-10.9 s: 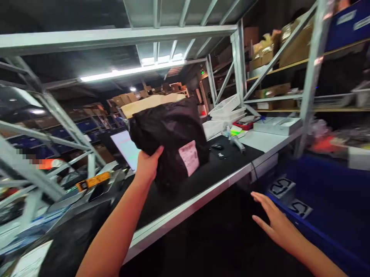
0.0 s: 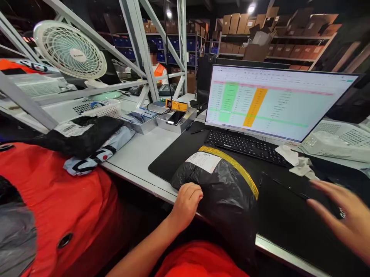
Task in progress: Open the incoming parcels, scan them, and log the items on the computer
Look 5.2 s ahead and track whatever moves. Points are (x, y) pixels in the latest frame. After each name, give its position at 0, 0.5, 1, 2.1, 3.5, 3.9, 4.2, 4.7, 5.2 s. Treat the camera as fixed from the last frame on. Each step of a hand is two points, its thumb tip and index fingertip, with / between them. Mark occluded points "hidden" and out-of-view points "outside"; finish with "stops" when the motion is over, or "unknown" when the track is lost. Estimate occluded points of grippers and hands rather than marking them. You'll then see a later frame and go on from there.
black parcel with yellow tape: (219, 189) (213, 183) (208, 183) (220, 173) (222, 179) (231, 211) stops
pink plastic bag: hidden hidden hidden (228, 197) (282, 156) (279, 158) (299, 161) (220, 159) (222, 149)
cream garment package with black lettering: hidden hidden hidden hidden (280, 166) (305, 205) hidden (244, 254) hidden
left hand: (198, 195)/(203, 197) (196, 194)/(201, 196) (198, 203)/(204, 205) (182, 194)/(174, 193) (208, 180)/(201, 165) (256, 157)/(263, 143) (255, 121)/(255, 128) (181, 106)/(180, 109) (221, 161)/(212, 109)

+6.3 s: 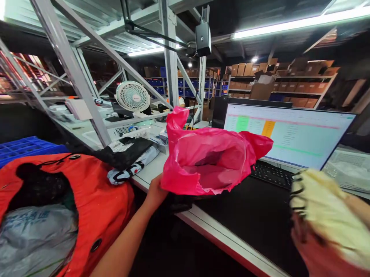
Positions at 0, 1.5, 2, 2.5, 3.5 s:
black parcel with yellow tape: hidden (183, 143) (157, 152) (155, 178) (139, 189)
pink plastic bag: hidden (244, 156) (212, 156) (202, 185) (178, 180)
cream garment package with black lettering: hidden hidden (231, 153) (270, 130) (210, 167)

